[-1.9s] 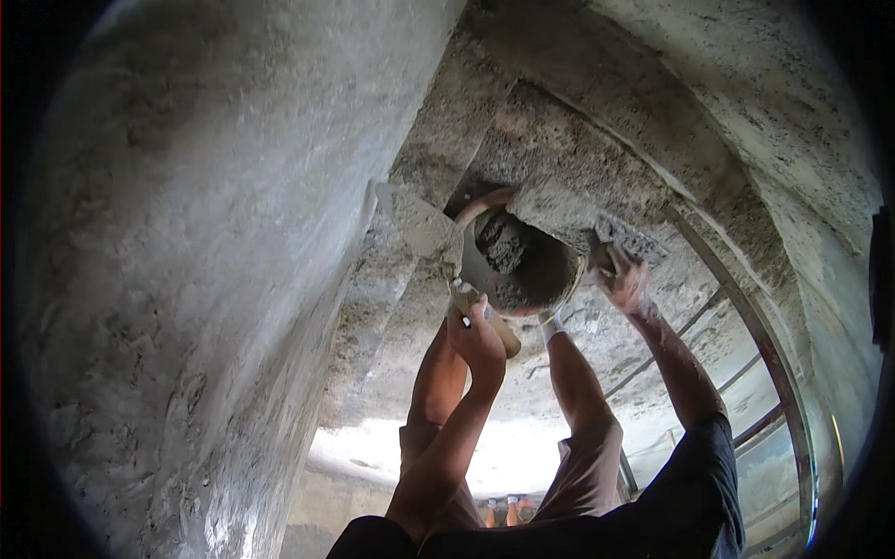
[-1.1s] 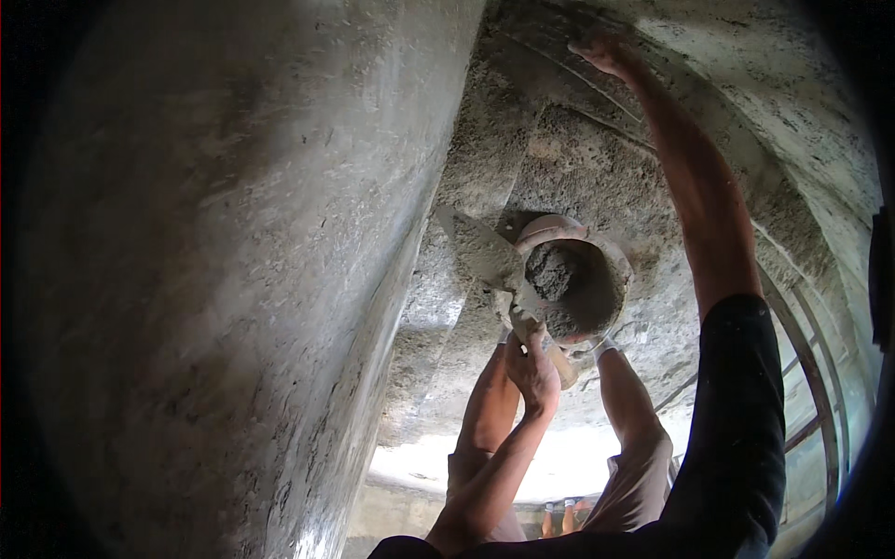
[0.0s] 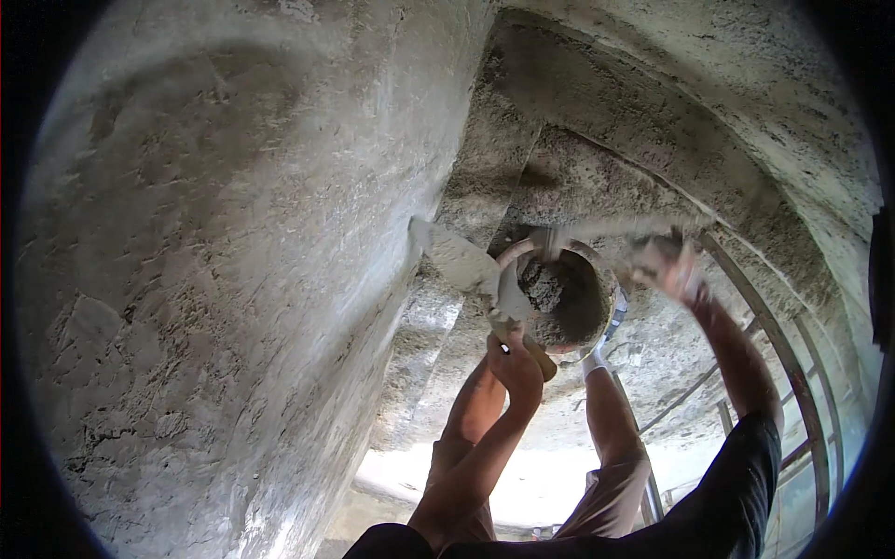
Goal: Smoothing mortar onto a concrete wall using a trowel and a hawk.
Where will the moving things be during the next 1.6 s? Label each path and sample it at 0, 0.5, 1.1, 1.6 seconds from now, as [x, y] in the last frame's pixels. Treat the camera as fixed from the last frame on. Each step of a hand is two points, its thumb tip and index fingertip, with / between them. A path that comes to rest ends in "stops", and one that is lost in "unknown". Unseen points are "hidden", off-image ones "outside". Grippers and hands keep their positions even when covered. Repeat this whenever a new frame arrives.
pointed trowel with wooden handle: [467, 267] [490, 261] [505, 258] [484, 244]
rectangular plastering float: [636, 235] [685, 187] [648, 103] [581, 90]
left hand: [522, 327]/[524, 330] [524, 326]/[528, 327] [527, 322]/[528, 318] [529, 307]/[534, 309]
right hand: [644, 266]/[641, 246] [691, 211]/[701, 203] [662, 106]/[636, 93] [611, 92]/[598, 73]

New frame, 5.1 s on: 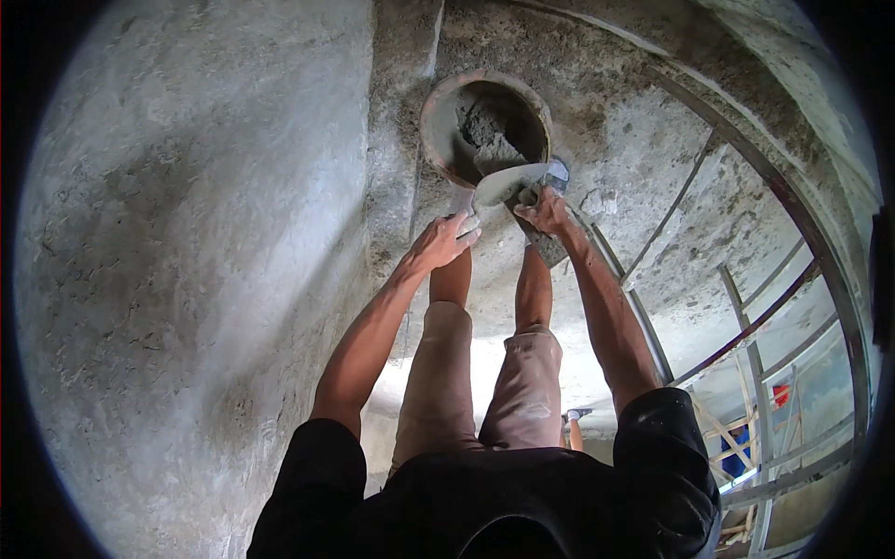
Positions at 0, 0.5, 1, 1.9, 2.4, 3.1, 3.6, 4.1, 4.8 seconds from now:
pointed trowel with wooden handle: [501, 184] [496, 151] [497, 169] [492, 144] [509, 156] [436, 165] [464, 164] [459, 148] [457, 146]
rectangular plastering float: [534, 214] [534, 200] [534, 204] [519, 192] [533, 201] [531, 194] [517, 209] [531, 198] [530, 196]
left hand: [477, 234]/[468, 214] [468, 193]/[453, 172] [474, 218]/[460, 205] [471, 195]/[458, 183] [481, 201]/[467, 191] [444, 231]/[437, 220] [448, 211]/[438, 207] [441, 191]/[434, 189] [445, 190]/[440, 191]
right hand: [523, 199]/[534, 180] [524, 210]/[541, 202] [517, 197]/[535, 192] [503, 194]/[521, 190] [526, 202]/[543, 200] [548, 186]/[532, 190] [539, 197]/[521, 200] [557, 199]/[537, 201] [573, 220]/[552, 222]

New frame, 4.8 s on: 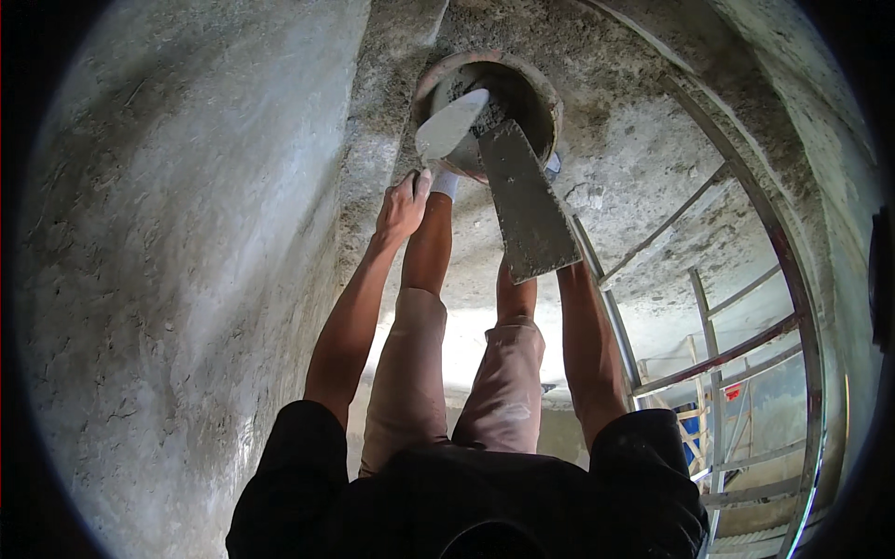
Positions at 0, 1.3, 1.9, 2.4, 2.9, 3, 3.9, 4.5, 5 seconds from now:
pointed trowel with wooden handle: [446, 130] [482, 124] [485, 112] [449, 144] [486, 140] [476, 137] [582, 167] [712, 383] [723, 469]
rectangular plastering float: [527, 201] [523, 194] [532, 197] [578, 48] outside stops
round mortar bucket: [488, 117] [488, 117] [488, 117] [488, 117] [488, 117] [488, 117] [474, 145] outside outside
left hand: [429, 179]/[421, 177] [456, 161]/[444, 164] [462, 157]/[447, 157] [451, 189]/[451, 193] [453, 209]/[473, 221] [465, 211]/[478, 219] [466, 185]/[475, 190] outside outside
right hand: [560, 221]/[537, 219] [540, 188]/[527, 182] [542, 188]/[535, 198] [580, 97]/[606, 82] [558, 76]/[556, 66] [535, 124]/[522, 123] [573, 246]/[583, 221] [639, 435]/[655, 404] [660, 490]/[668, 468]

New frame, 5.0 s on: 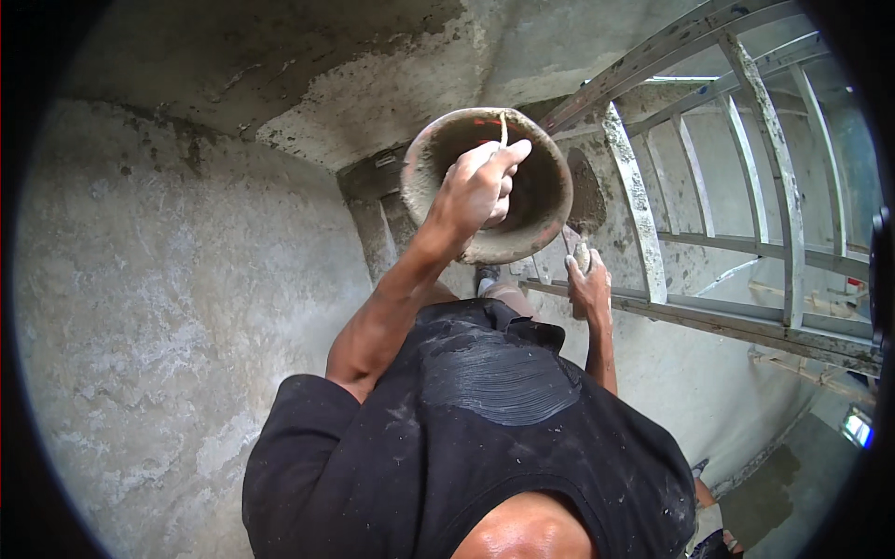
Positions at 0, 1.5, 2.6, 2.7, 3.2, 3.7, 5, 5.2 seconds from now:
pointed trowel with wooden handle: [585, 203] [591, 248] [570, 249] [580, 247] [577, 241] [606, 232] [596, 250] [597, 248]
round mortar bucket: [487, 186] [556, 221] [576, 219] stops
left hand: [520, 149]/[509, 171] [497, 188]/[492, 194] [530, 175]/[524, 179] [531, 178]/[525, 183] [534, 184]/[529, 184] [548, 191]/[542, 192] stops
right hand: [567, 263]/[577, 259] [585, 271]/[588, 284] [589, 272]/[592, 266] [603, 271]/[604, 271] [584, 267]/[594, 263] [606, 266]/[612, 260] [570, 267]/[571, 266] [572, 261]/[574, 257]

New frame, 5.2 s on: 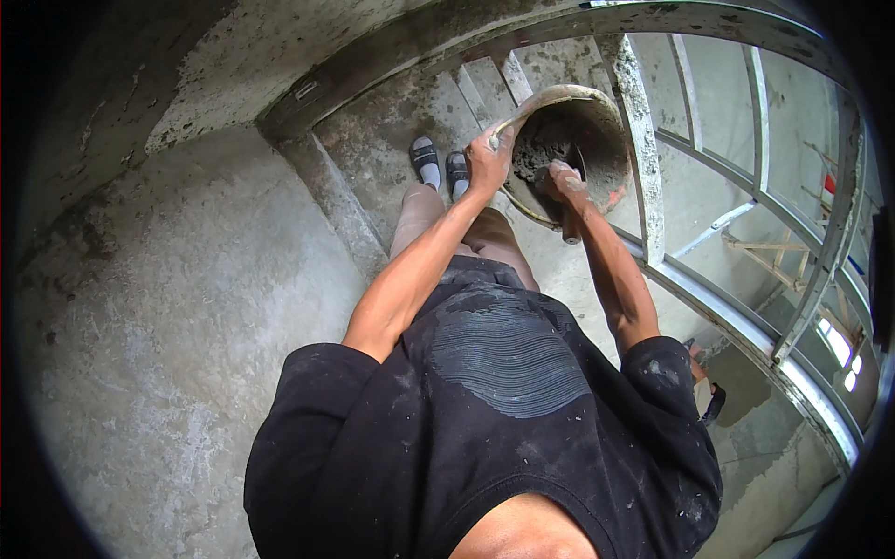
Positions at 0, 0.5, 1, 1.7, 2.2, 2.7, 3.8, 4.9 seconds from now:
pointed trowel with wooden handle: [575, 161] [583, 157] [544, 175] [546, 151] [550, 149] [592, 167] [533, 160] [579, 162]
left hand: [515, 130]/[504, 123] [519, 133]/[505, 122] [497, 136]/[483, 127] [506, 137]/[492, 126] [514, 134]/[501, 124] [520, 136]/[507, 124] [501, 138]/[489, 126] [514, 131]/[498, 118]
right hand: [547, 178]/[549, 171] [584, 192]/[591, 180] [562, 202]/[567, 189] [568, 181]/[558, 182] [553, 168]/[563, 191] [585, 203]/[590, 212] [557, 178]/[568, 188] [588, 169]/[583, 183]

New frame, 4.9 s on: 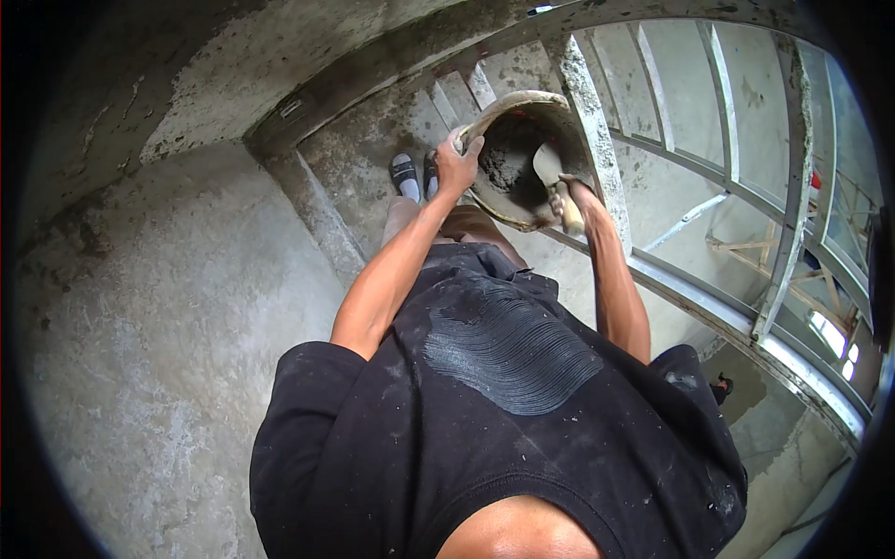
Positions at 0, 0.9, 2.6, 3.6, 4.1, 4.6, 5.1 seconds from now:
pointed trowel with wooden handle: [548, 168] [516, 184] [539, 181] [548, 174] [555, 168] [532, 149] [534, 191]
right hand: [557, 174]/[552, 187] [522, 188]/[520, 191] [544, 249]/[542, 251] [560, 201]/[564, 201] [550, 185]/[560, 187] [541, 167]/[542, 163] [560, 218]/[563, 218]

